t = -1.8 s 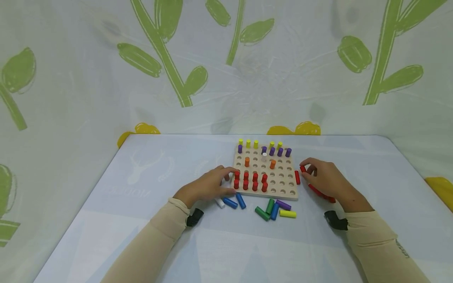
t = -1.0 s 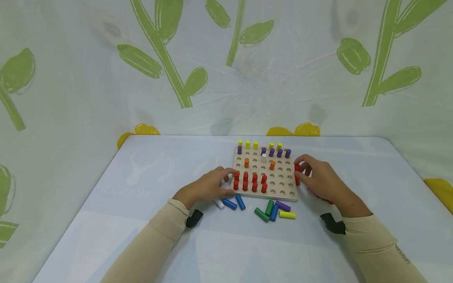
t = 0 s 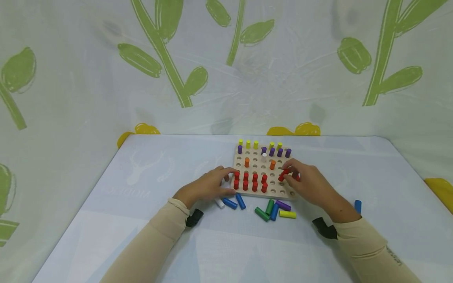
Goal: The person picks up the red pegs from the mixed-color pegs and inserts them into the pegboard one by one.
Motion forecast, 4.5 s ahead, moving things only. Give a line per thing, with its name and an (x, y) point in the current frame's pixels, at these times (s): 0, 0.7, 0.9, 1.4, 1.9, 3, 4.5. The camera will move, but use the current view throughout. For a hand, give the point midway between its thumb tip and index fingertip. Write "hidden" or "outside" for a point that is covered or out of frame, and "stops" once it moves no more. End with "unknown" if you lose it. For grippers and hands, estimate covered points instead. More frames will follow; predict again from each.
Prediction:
red wooden peg: (283, 175) (276, 179) stops
right hand: (282, 176) (275, 181) (274, 182) (272, 183) (272, 182) (295, 170) (296, 176)

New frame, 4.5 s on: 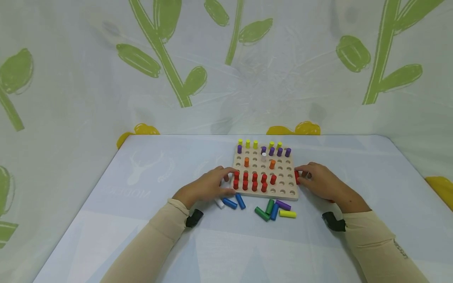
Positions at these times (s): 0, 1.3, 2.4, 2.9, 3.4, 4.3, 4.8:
red wooden peg: (297, 178) (297, 175) (290, 174) (283, 179) (276, 184) (274, 187) (274, 188)
right hand: (296, 176) (295, 174) (286, 178) (280, 183) (273, 188) (269, 192) (269, 193)

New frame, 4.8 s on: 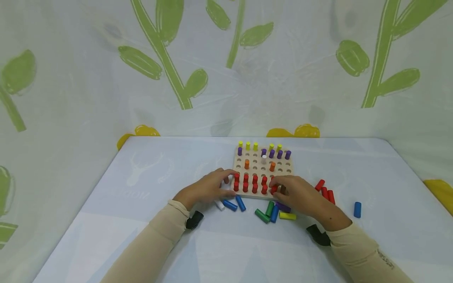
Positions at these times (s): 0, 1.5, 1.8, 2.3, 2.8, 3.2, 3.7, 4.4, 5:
red wooden peg: hidden (314, 191) (314, 191) (313, 190) (310, 190) (308, 190) (305, 185) (300, 180) (293, 180)
right hand: (270, 195) (312, 179) (312, 184) (306, 190) (304, 193) (304, 193) (301, 189) (297, 185) (291, 183)

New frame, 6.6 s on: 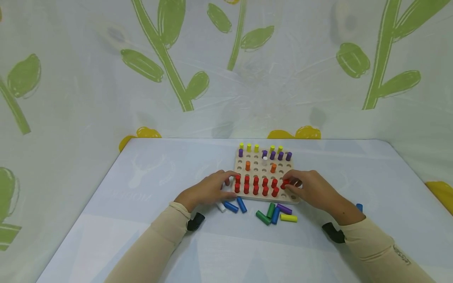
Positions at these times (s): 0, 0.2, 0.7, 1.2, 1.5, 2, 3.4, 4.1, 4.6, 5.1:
right hand: (282, 187) (282, 187) (281, 188) (290, 185) (300, 181) (315, 178) (319, 188) (316, 188) (314, 186) (310, 185)

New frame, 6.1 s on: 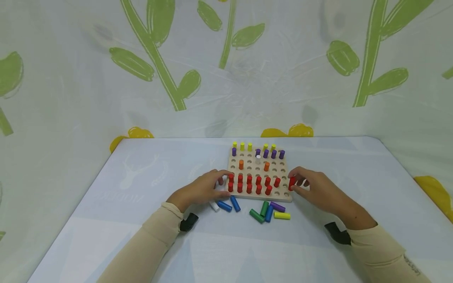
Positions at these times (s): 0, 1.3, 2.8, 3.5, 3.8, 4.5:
red wooden peg: (292, 183) (281, 189) stops
right hand: (290, 185) (279, 192) (277, 195) (289, 183) (302, 180) (318, 190)

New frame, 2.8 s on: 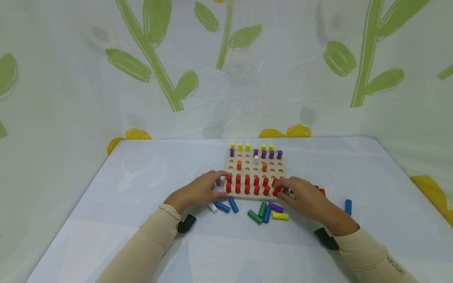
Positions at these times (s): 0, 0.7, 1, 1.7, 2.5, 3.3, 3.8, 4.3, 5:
red wooden peg: (316, 188) (316, 188) (316, 188) (316, 188) (315, 193) (313, 189) (310, 187) (302, 184) (289, 182)
right hand: (275, 196) (287, 184) (299, 181) (315, 191) (314, 194) (311, 191) (307, 189) (300, 185) (289, 183)

